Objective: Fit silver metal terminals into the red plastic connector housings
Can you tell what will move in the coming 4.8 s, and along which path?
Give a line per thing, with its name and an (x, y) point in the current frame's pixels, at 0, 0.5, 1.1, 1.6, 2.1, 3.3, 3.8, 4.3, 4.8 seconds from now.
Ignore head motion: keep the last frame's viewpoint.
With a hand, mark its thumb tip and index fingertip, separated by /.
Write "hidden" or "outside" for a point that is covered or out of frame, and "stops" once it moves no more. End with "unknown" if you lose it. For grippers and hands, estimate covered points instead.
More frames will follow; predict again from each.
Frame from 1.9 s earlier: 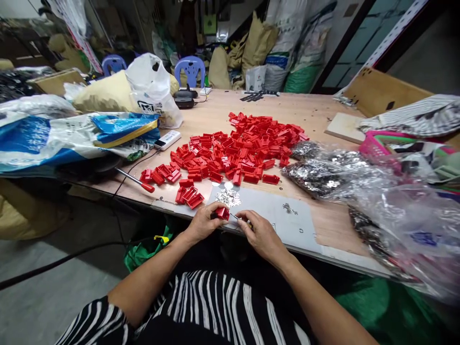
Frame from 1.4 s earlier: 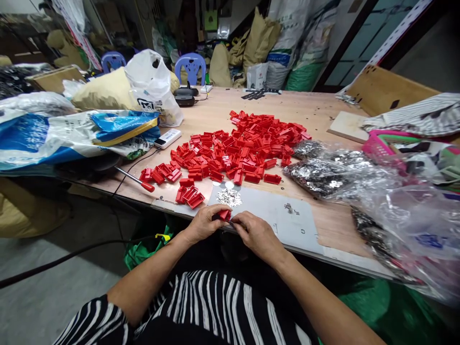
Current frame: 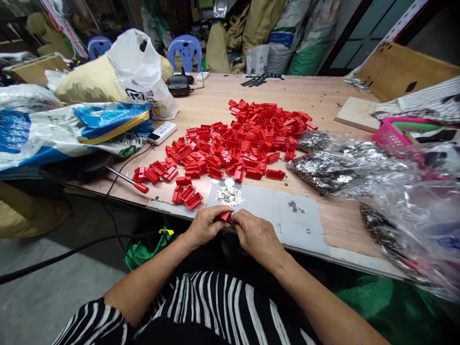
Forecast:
red plastic connector housing: (226, 218) (215, 211) (221, 216) (221, 219) (219, 221) (213, 192) (207, 191) stops
small yellow-handled screwdriver: hidden (237, 212) (233, 217) (233, 217) (229, 219) (223, 199) (220, 206) (304, 215) (305, 216)
left hand: (228, 223)/(234, 211) (219, 209)/(217, 206) (217, 206)/(224, 207) (217, 210)/(223, 210) (216, 212)/(220, 211) (189, 183)/(186, 171) (191, 179)/(184, 166) (205, 184)/(207, 175) (230, 218)/(237, 217)
right hand: (236, 223)/(229, 221) (240, 217)/(230, 211) (229, 222)/(222, 207) (229, 222)/(222, 210) (228, 224)/(223, 210) (215, 200)/(217, 196) (218, 208)/(215, 208) (298, 213)/(294, 210) (298, 214)/(296, 215)

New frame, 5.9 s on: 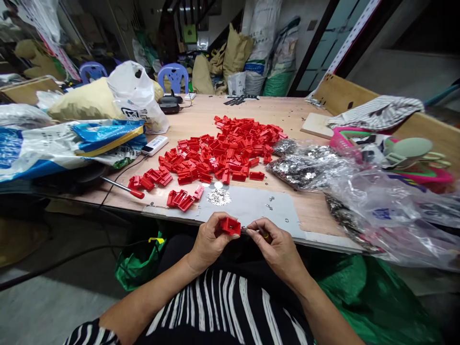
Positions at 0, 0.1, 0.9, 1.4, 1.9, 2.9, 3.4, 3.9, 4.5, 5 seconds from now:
red plastic connector housing: (231, 226) (231, 227) (231, 232) (232, 236) (230, 236) (227, 238) (226, 216) (216, 212) (220, 232) (225, 235)
small yellow-handled screwdriver: (262, 232) (260, 233) (249, 226) (245, 229) (246, 231) (243, 229) (244, 217) (242, 203) (238, 229) (241, 229)
left hand: (238, 235)/(232, 220) (239, 236)/(233, 221) (229, 223)/(236, 228) (230, 225)/(237, 233) (228, 225)/(235, 232) (226, 225)/(233, 222) (229, 223)/(228, 208) (219, 217)/(218, 207) (225, 237)/(226, 226) (226, 241)/(226, 228)
right hand: (248, 229)/(249, 232) (247, 231)/(247, 233) (248, 227)/(244, 228) (242, 229)/(238, 233) (244, 233)/(240, 234) (233, 229)/(237, 230) (232, 214)/(235, 214) (230, 202)/(230, 206) (224, 230)/(228, 225) (234, 237)/(230, 230)

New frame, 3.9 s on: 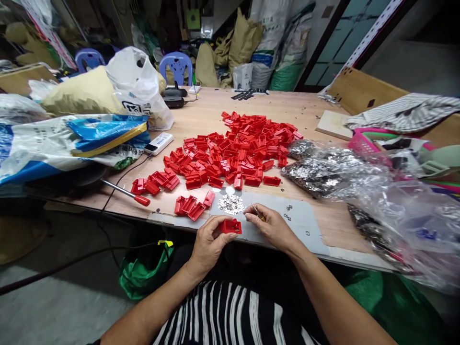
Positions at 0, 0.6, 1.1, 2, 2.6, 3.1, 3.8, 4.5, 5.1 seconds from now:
red plastic connector housing: (231, 226) (236, 249) (244, 256) (227, 230) (230, 231) (231, 234) (232, 234) (232, 236) (231, 238)
small yellow-handled screwdriver: (259, 215) (256, 246) (263, 249) (260, 234) (258, 224) (254, 230) (252, 234) (248, 241) (245, 244)
left hand: (236, 232)/(233, 220) (243, 256)/(244, 244) (246, 264)/(245, 247) (230, 233)/(227, 218) (233, 234)/(229, 216) (241, 243)/(235, 226) (240, 241)/(235, 223) (236, 236)/(233, 220) (234, 232)/(234, 222)
right hand: (246, 214)/(245, 216) (241, 247)/(243, 239) (256, 261)/(249, 248) (248, 207)/(249, 209) (244, 226)/(245, 228) (240, 230)/(239, 228) (238, 232)/(240, 227) (244, 243)/(236, 243) (243, 247)/(237, 248)

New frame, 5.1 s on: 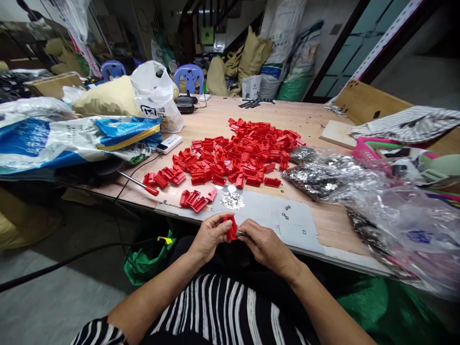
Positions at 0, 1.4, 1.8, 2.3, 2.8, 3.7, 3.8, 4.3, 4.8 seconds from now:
red plastic connector housing: (230, 227) (228, 227) (228, 225) (231, 223) (227, 216) (227, 217) (227, 219) (229, 220) (231, 222)
small yellow-handled screwdriver: (242, 234) (239, 235) (240, 234) (248, 224) (241, 227) (238, 225) (242, 222) stops
left hand: (233, 221)/(234, 214) (230, 218)/(232, 215) (230, 219)/(232, 211) (235, 228)/(234, 211) (233, 225)/(236, 210) (233, 224)/(234, 213) (233, 226)/(233, 214) (226, 211)/(224, 217) (227, 213)/(232, 217)
right hand: (241, 236)/(235, 237) (243, 236)/(233, 236) (242, 236)/(232, 235) (247, 227)/(243, 224) (244, 228)/(237, 225) (240, 227)/(233, 225) (242, 224)/(235, 221) (245, 224)/(236, 212) (242, 223)/(233, 217)

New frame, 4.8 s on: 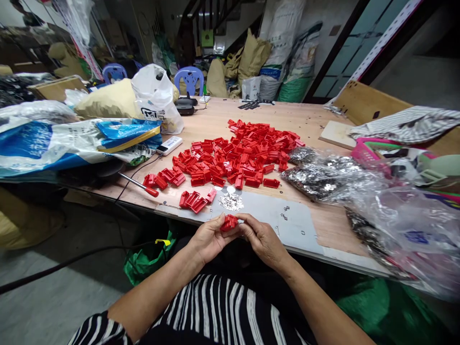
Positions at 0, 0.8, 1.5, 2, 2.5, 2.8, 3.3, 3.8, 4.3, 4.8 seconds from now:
red plastic connector housing: (229, 223) (195, 198) (195, 202) stops
red plastic connector housing: hidden (247, 188) (232, 219) (233, 219) (233, 219) (234, 222) (234, 224) (235, 225) (237, 235) (234, 230)
small yellow-handled screwdriver: (241, 221) (243, 220) (245, 218) (296, 208) (276, 212) (252, 222) (250, 223) (255, 221) (252, 229) (251, 226)
small silver metal terminal: hidden hidden hidden (288, 208) (262, 211) (242, 221) (240, 221) hidden hidden hidden
left hand: (226, 214)/(231, 218) (208, 207)/(213, 207) (230, 221)/(237, 211) (236, 223)/(232, 212) (237, 224)/(235, 212) (238, 226)/(239, 216) (237, 228)/(240, 218) (237, 228)/(240, 217) (242, 240)/(245, 228) (239, 237)/(237, 226)
right hand: (240, 224)/(232, 217) (243, 192)/(243, 189) (234, 218)/(236, 225) (292, 209)/(290, 208) (267, 212)/(268, 213) (245, 221)/(243, 224) (244, 223)/(240, 225) (244, 222)/(247, 223) (243, 232)/(246, 230) (244, 232)/(243, 228)

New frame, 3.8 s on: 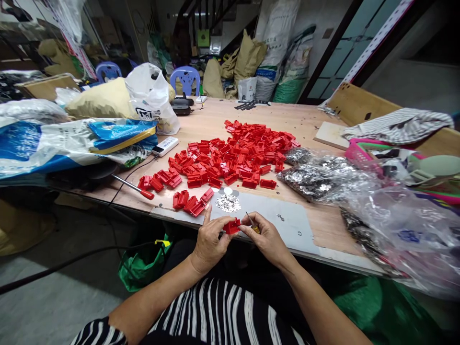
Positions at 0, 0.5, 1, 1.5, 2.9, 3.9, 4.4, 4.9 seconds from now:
red plastic connector housing: (232, 227) (235, 237) (232, 233) (222, 220) (226, 218) (227, 219) (229, 223) (224, 221)
small yellow-handled screwdriver: (252, 223) (250, 231) (249, 228) hidden (241, 225) (243, 227) (246, 229) (242, 227)
left hand: (235, 231)/(238, 220) (239, 243)/(243, 230) (236, 239)/(234, 228) (227, 224)/(227, 214) (228, 221)/(228, 205) (233, 223)/(230, 208) (233, 225)/(233, 210) (231, 229)/(232, 216)
right hand: (242, 224)/(244, 225) (240, 235)/(244, 232) (242, 235)/(240, 230) (239, 199)/(239, 200) (237, 226)/(231, 228) (238, 229)/(231, 228) (238, 232)/(236, 230) (242, 229)/(236, 222)

